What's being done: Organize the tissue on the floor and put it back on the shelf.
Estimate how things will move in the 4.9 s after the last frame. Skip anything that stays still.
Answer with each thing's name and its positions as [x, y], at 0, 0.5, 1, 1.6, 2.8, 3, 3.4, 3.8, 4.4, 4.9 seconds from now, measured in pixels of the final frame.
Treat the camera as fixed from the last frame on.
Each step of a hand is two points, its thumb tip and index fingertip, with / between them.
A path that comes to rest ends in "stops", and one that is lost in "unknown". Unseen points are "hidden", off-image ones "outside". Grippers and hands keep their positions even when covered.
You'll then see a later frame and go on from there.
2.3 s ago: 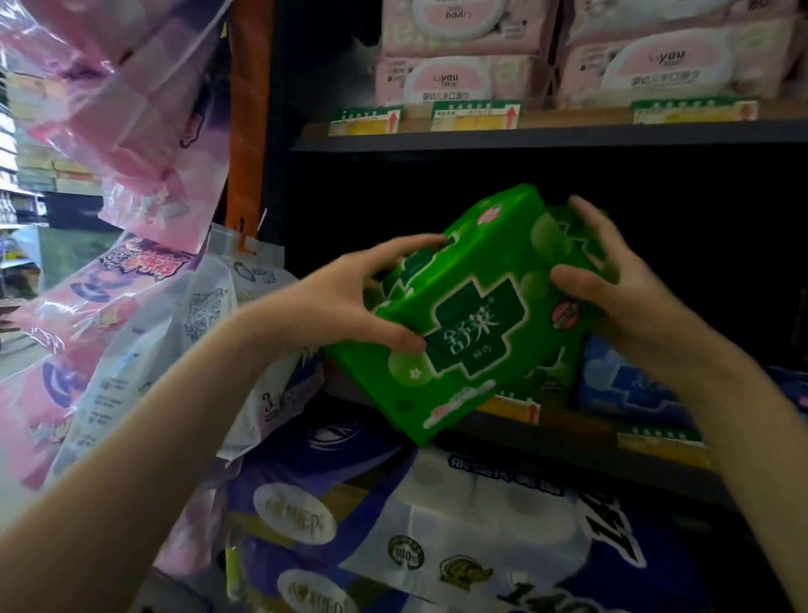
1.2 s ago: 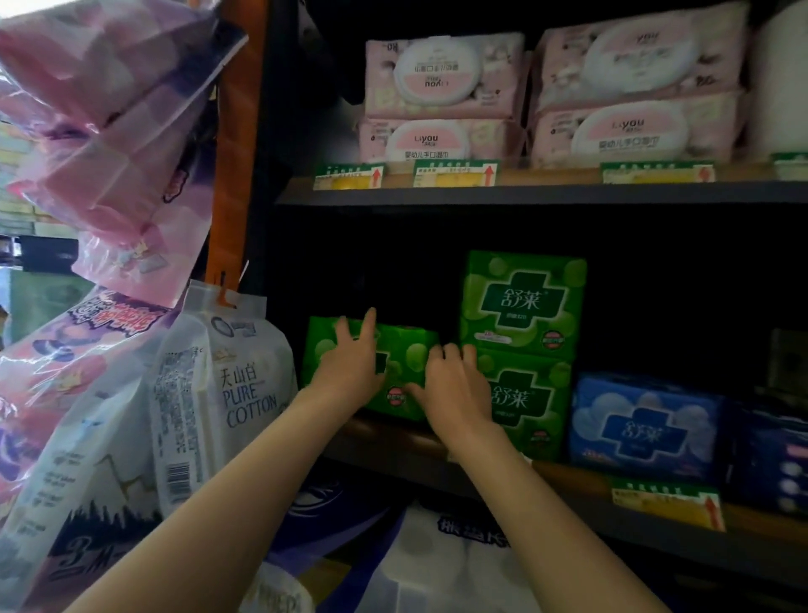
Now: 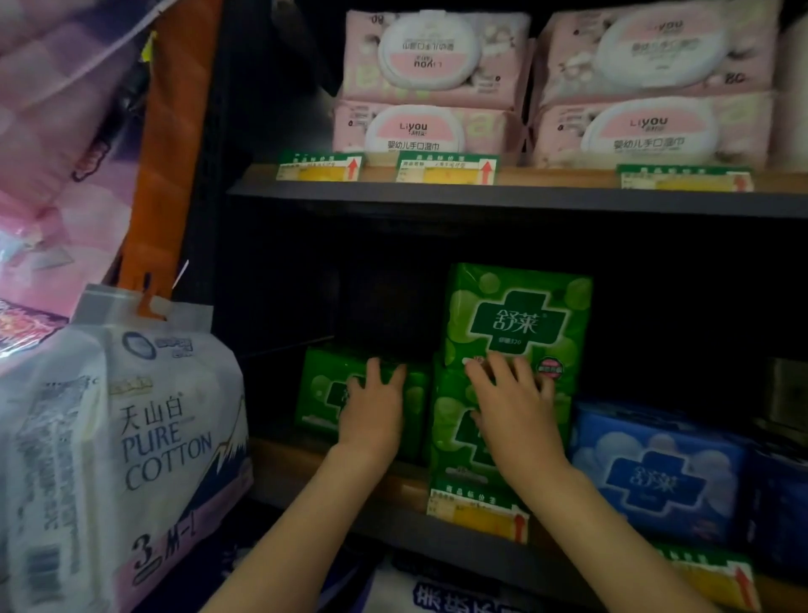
green tissue pack: [360, 401] [364, 387] [365, 419] [365, 419] [365, 419] [365, 419] [365, 419] hidden hidden hidden
green tissue pack: hidden hidden outside outside outside outside hidden [361, 410] [352, 409] [358, 418]
green tissue pack: hidden hidden hidden hidden outside outside outside [726, 528] [557, 451] [406, 318]
left hand: [387, 419]/[399, 356] [402, 407]/[424, 357] outside outside outside outside outside [403, 378]/[429, 300] [365, 451]/[384, 373] [339, 383]/[318, 342]
right hand: [485, 453]/[474, 382] [488, 456]/[475, 387] [469, 586]/[450, 562] unknown

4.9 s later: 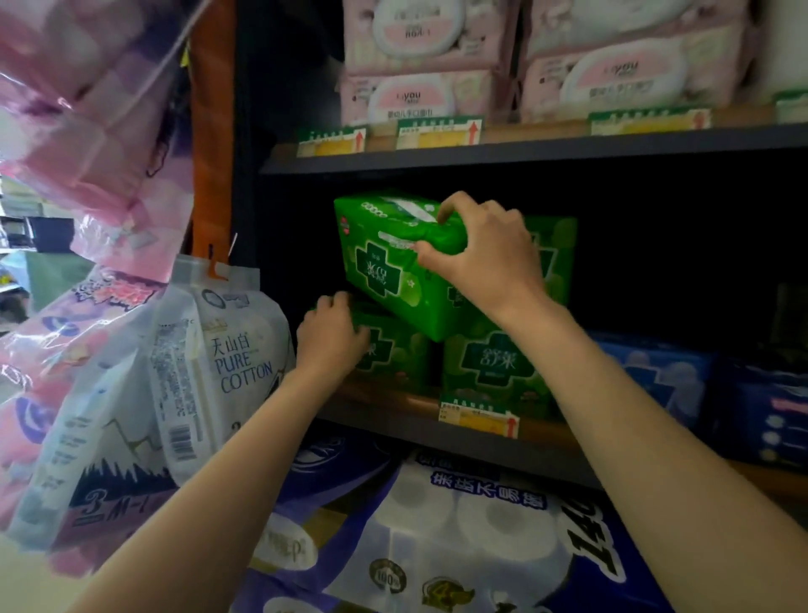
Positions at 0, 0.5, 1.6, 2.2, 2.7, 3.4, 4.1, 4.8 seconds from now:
green tissue pack: [404, 263] [381, 278] hidden hidden hidden [373, 295] hidden hidden
green tissue pack: outside outside outside outside outside [383, 432] [362, 269] [389, 274]
left hand: [363, 324]/[345, 292] [373, 340]/[373, 291] outside outside outside [373, 421]/[414, 341] [324, 225]/[326, 188] [366, 352]/[372, 301]
right hand: [410, 237]/[437, 214] [408, 295]/[379, 261] outside outside outside [470, 525]/[408, 362] [414, 326]/[387, 245] [407, 305]/[383, 294]

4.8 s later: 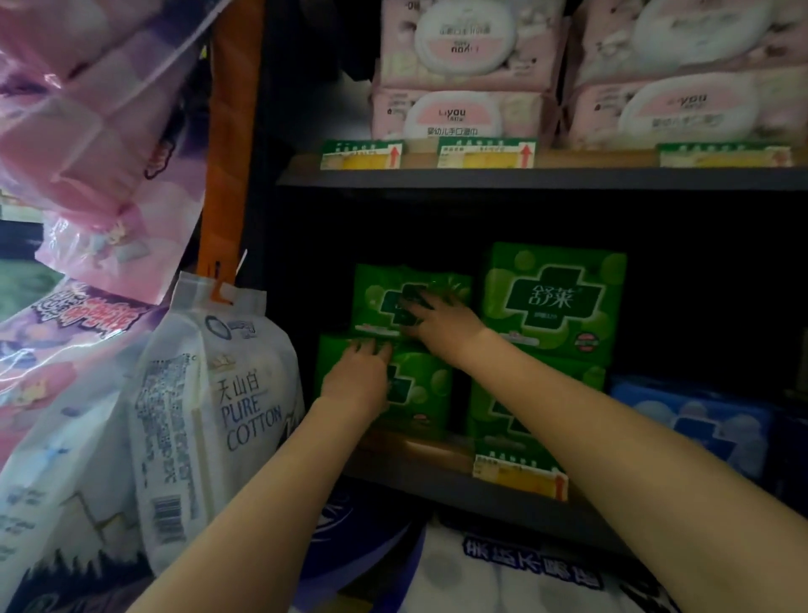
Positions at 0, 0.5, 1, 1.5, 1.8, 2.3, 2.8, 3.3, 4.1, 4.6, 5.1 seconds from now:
green tissue pack: [408, 303] [408, 303] hidden hidden hidden hidden hidden [449, 422] hidden hidden hidden
green tissue pack: outside outside outside outside outside outside outside outside [385, 302] [398, 309] [404, 307]
left hand: [381, 391]/[388, 333] [379, 392]/[385, 331] outside outside outside outside outside outside/[388, 558] [364, 362]/[348, 307] [391, 404]/[395, 349] [399, 397]/[416, 352]
right hand: [427, 338]/[398, 324] [436, 347]/[397, 313] outside outside outside outside outside outside/[472, 537] [425, 343]/[394, 268] [454, 339]/[418, 281] [447, 338]/[426, 275]

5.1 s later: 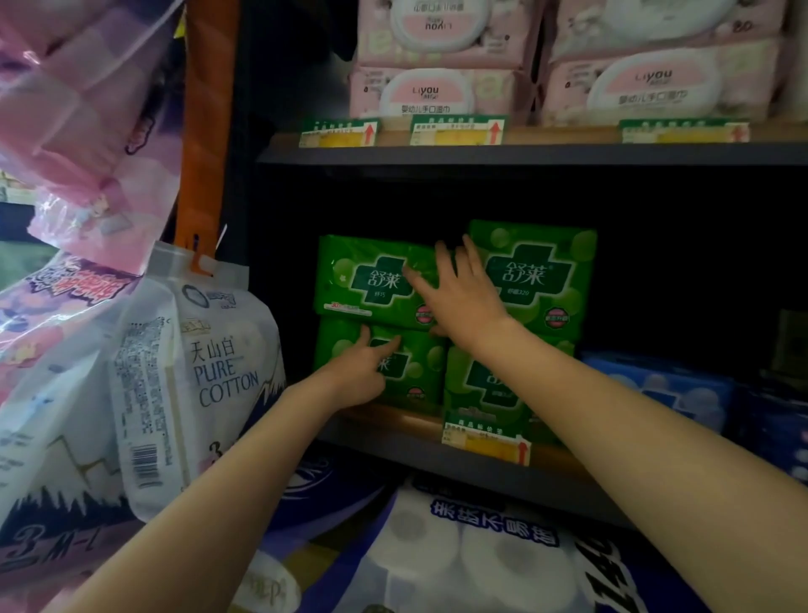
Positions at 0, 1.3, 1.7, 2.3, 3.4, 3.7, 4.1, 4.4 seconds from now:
left hand: [376, 369]/[396, 327] [441, 322]/[424, 266] [432, 334]/[412, 264] [476, 377]/[477, 307] [462, 362]/[492, 293] [482, 362]/[504, 296] [465, 360]/[492, 295] [410, 345]/[389, 272]
right hand: [423, 313]/[403, 252] [545, 343]/[530, 272] [558, 333]/[516, 268] [644, 418]/[633, 355] [551, 373]/[534, 298] [560, 373]/[556, 300] [563, 381]/[562, 305] [519, 387]/[492, 290]

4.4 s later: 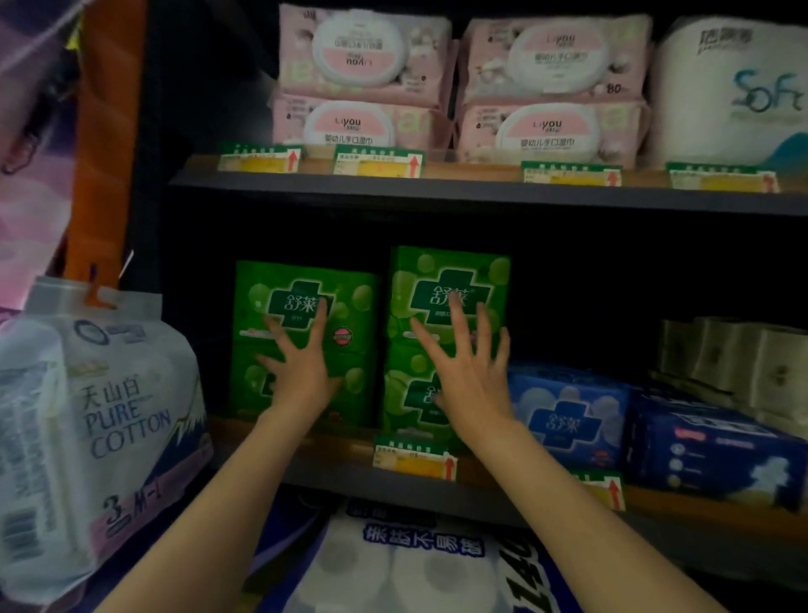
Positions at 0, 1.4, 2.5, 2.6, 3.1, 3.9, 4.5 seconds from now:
dark blue cotton pad pack: [713, 455] [713, 455] [671, 442] [675, 442] [659, 372] [697, 408] [665, 426]
left hand: [342, 369]/[319, 296] [443, 386]/[463, 334] [576, 406]/[602, 363] [577, 412]/[599, 368] [716, 339]/[694, 345] [731, 402]/[730, 319] [717, 419]/[707, 378]
right hand: [448, 404]/[420, 313] [593, 401]/[573, 365] [704, 470]/[664, 394] [715, 472]/[673, 398] [732, 412]/[722, 337] [766, 425]/[723, 355] [745, 408]/[724, 331]

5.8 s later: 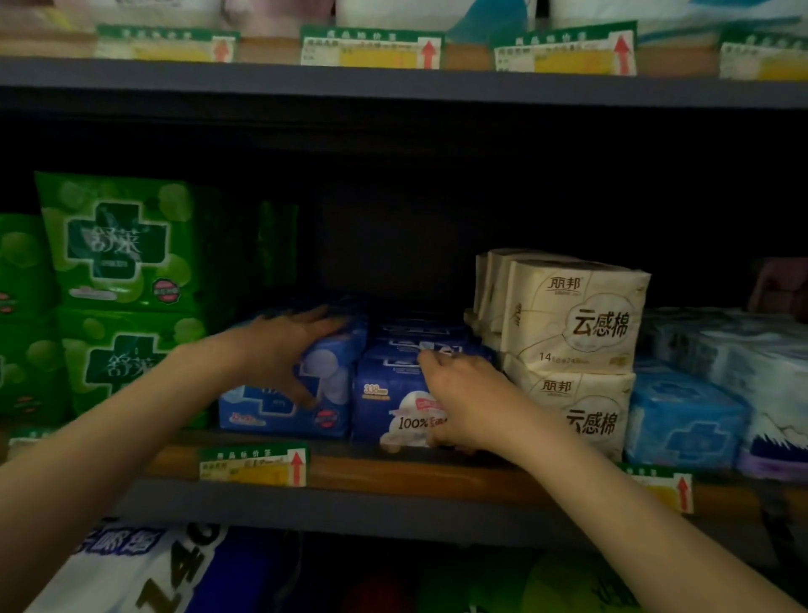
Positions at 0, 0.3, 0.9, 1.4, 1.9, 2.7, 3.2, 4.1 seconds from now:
left hand: [320, 404]/[356, 310] [317, 404]/[353, 316] [322, 370]/[357, 316] [363, 396]/[383, 325] [448, 437]/[482, 352] [458, 390]/[458, 300] [498, 412]/[509, 340] [199, 300]/[197, 226]
right hand: [422, 432]/[410, 353] [418, 415]/[403, 341] [389, 434]/[397, 347] [388, 428]/[387, 333] [576, 394]/[574, 282] [549, 396]/[575, 276] [536, 395]/[570, 285] [268, 319]/[280, 239]

